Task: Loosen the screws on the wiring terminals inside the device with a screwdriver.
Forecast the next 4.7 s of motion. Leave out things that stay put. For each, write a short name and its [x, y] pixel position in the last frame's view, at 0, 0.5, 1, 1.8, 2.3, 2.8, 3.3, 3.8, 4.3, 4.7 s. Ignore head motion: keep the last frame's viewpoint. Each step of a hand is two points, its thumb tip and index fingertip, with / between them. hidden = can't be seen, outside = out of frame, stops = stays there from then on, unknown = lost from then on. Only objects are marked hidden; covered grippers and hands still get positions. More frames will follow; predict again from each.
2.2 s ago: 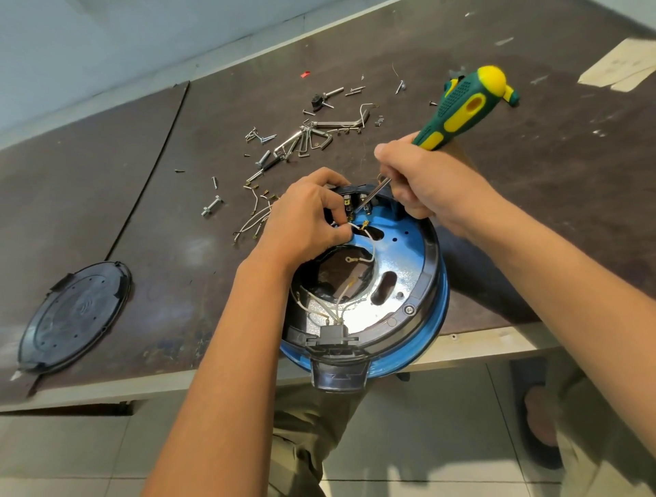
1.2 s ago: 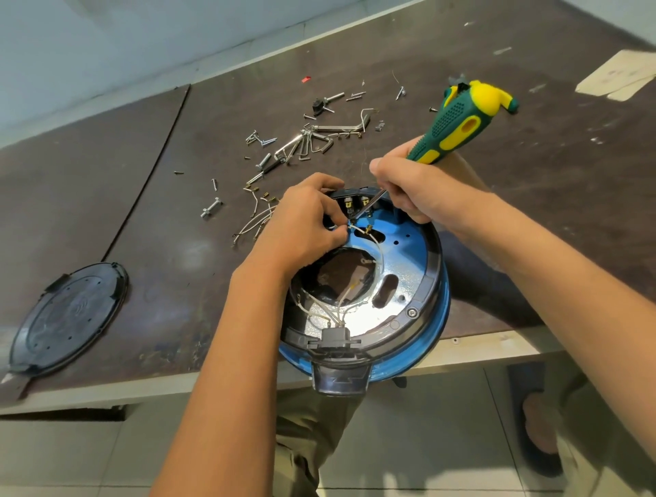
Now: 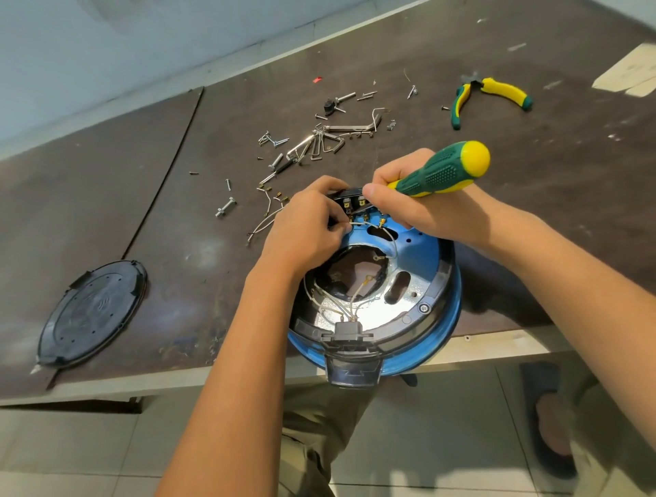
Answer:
green and yellow screwdriver: [422, 180] [418, 185] [426, 163] [429, 152] [431, 155] [429, 166] [428, 147] [429, 146] [425, 162] [428, 144]
left hand: [346, 225]/[350, 230] [351, 224]/[350, 230] [349, 225]/[349, 231] [350, 226]/[348, 232] [347, 227]/[349, 231] [347, 226]/[348, 231] [344, 225]/[350, 225] [345, 232]/[347, 216] [348, 228]/[351, 234] [347, 229]/[354, 232]
right hand: [366, 188]/[395, 212] [361, 186]/[398, 208] [366, 175]/[397, 201] [367, 163]/[391, 190] [370, 166]/[392, 196] [369, 177]/[405, 208] [370, 159]/[387, 184] [376, 161]/[388, 178] [372, 173]/[406, 203] [370, 159]/[388, 187]

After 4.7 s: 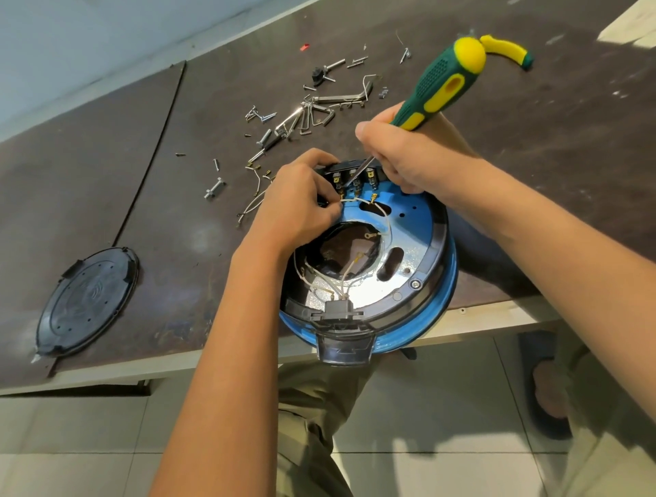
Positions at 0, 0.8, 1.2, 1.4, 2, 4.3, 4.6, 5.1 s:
green and yellow screwdriver: [418, 108] [417, 122] [418, 119] [419, 119] [417, 130] [403, 147] [407, 140] [431, 134]
white wire with brass connectors: [381, 209] [381, 209] [378, 209] [381, 210] [381, 212] [383, 211] [383, 218] [359, 212]
left hand: [337, 205]/[345, 207] [338, 208]/[344, 210] [330, 207]/[336, 210] [325, 209]/[337, 206] [323, 200]/[333, 196] [330, 203]/[326, 203] [329, 209]/[328, 206] [325, 197]/[319, 195]
right hand: [357, 127]/[377, 157] [359, 140]/[394, 172] [356, 135]/[383, 169] [357, 138]/[384, 171] [355, 147]/[389, 179] [343, 156]/[381, 183] [342, 155]/[378, 186] [361, 129]/[387, 170]

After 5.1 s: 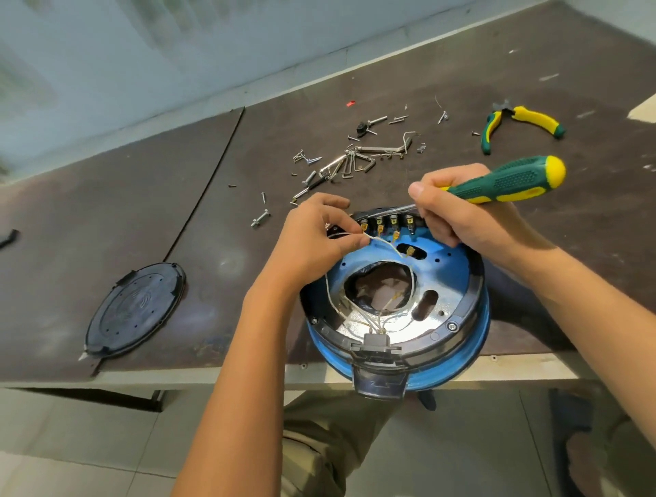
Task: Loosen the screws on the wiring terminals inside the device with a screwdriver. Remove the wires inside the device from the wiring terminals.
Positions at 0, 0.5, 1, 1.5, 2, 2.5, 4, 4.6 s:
green and yellow screwdriver: [472, 192] [483, 202] [468, 229] [475, 223] [470, 230] [479, 223] [461, 250] [516, 205]
round blue and black device: [396, 300] [396, 300] [396, 300] [394, 292] [373, 287] [375, 280] [348, 255] [346, 247]
white wire with brass connectors: [398, 252] [307, 202] hidden hidden hidden [412, 210] stops
left hand: [367, 236]/[362, 234] [282, 218]/[279, 214] [321, 247]/[331, 223] [318, 264]/[332, 227] [381, 229]/[380, 214] [451, 318]/[429, 304] [343, 307]/[364, 262] [399, 265]/[388, 242]
right hand: [408, 182]/[429, 219] [421, 184]/[439, 222] [407, 214]/[422, 233] [430, 227]/[431, 220] [441, 233]/[434, 223] [436, 228]/[439, 215] [419, 263]/[428, 242] [465, 179]/[431, 190]

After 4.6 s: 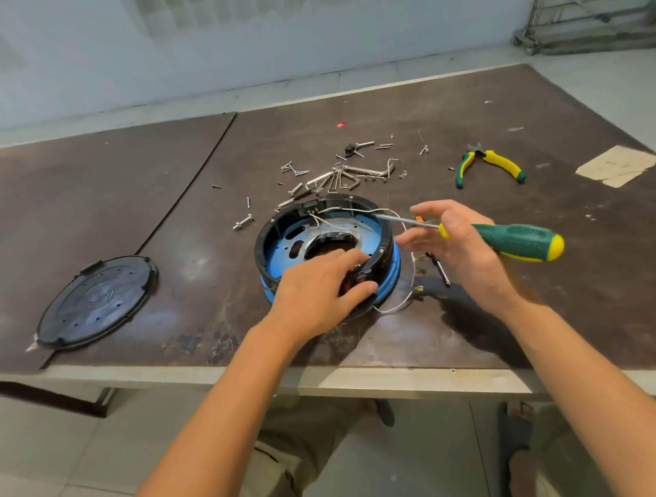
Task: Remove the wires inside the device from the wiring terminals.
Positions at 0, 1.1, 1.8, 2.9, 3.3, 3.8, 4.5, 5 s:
green and yellow screwdriver: [482, 236] [482, 260] [476, 243] [469, 241] [457, 231] [452, 223] [446, 228] [458, 229]
left hand: [376, 279]/[367, 258] [373, 283]/[359, 267] [378, 288]/[357, 268] [376, 285]/[354, 270] [375, 284]/[353, 272] [375, 285]/[355, 268] [372, 273]/[354, 274] [374, 276]/[353, 277]
right hand: [441, 208]/[411, 214] [450, 228]/[430, 258] [437, 220]/[423, 257] [427, 224]/[420, 259] [420, 222]/[416, 249] [410, 216]/[405, 250] [413, 221]/[408, 245] [415, 214]/[408, 251]

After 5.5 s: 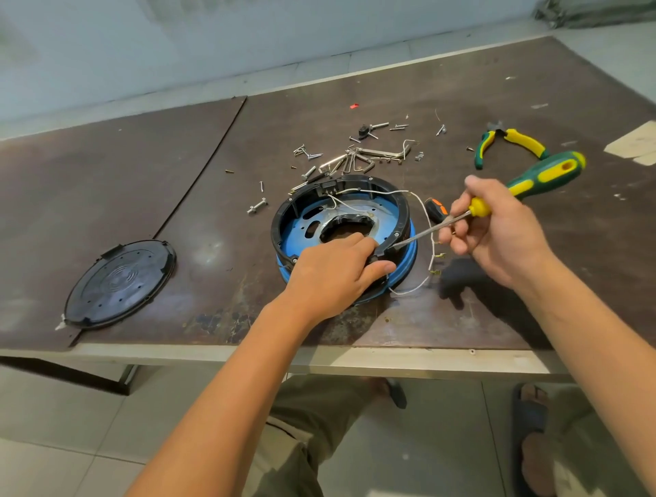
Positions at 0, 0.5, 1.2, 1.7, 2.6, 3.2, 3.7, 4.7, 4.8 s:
green and yellow screwdriver: [502, 196] [477, 215] [475, 224] [476, 225] [400, 262] [528, 206] [510, 207] [467, 231] [464, 233]
small red and black switch: hidden hidden hidden hidden hidden [495, 215] [492, 213] [483, 207] [483, 207]
left hand: [393, 259]/[368, 258] [393, 260]/[368, 258] [394, 260]/[370, 258] [395, 263]/[366, 260] [389, 272]/[372, 255] [402, 260]/[376, 242] [388, 258]/[369, 238] [373, 251]/[359, 241] [374, 251]/[359, 242]
right hand: [462, 179]/[457, 210] [441, 203]/[436, 234] [442, 214]/[437, 239] [441, 214]/[437, 239] [377, 266]/[388, 255] [504, 216]/[511, 203] [482, 189]/[454, 217] [435, 224]/[413, 234] [431, 225]/[409, 236]

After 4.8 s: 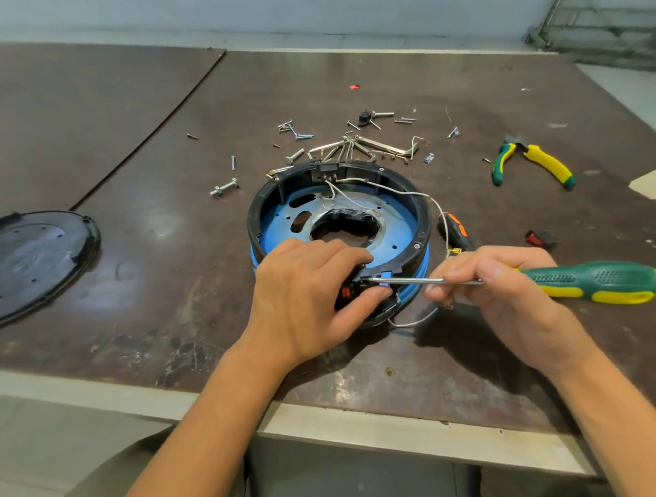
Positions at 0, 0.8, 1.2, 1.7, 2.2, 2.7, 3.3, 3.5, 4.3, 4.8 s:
green and yellow screwdriver: [531, 281] [524, 269] [511, 262] [482, 256] [482, 263] [519, 264] [507, 283] [508, 279] [511, 254] [522, 256]
left hand: [388, 280]/[365, 261] [384, 272]/[365, 261] [382, 271]/[365, 261] [380, 266]/[365, 260] [380, 260]/[375, 258] [377, 256]/[371, 262] [375, 253]/[371, 263] [374, 254]/[370, 264] [380, 255]/[372, 262] [381, 257]/[370, 259]
right hand: [475, 258]/[446, 270] [459, 245]/[442, 276] [451, 236]/[438, 273] [438, 236]/[426, 273] [435, 241]/[426, 278] [478, 231]/[461, 272] [467, 236]/[445, 284] [474, 235]/[452, 280] [473, 222]/[465, 258] [489, 214]/[470, 257]

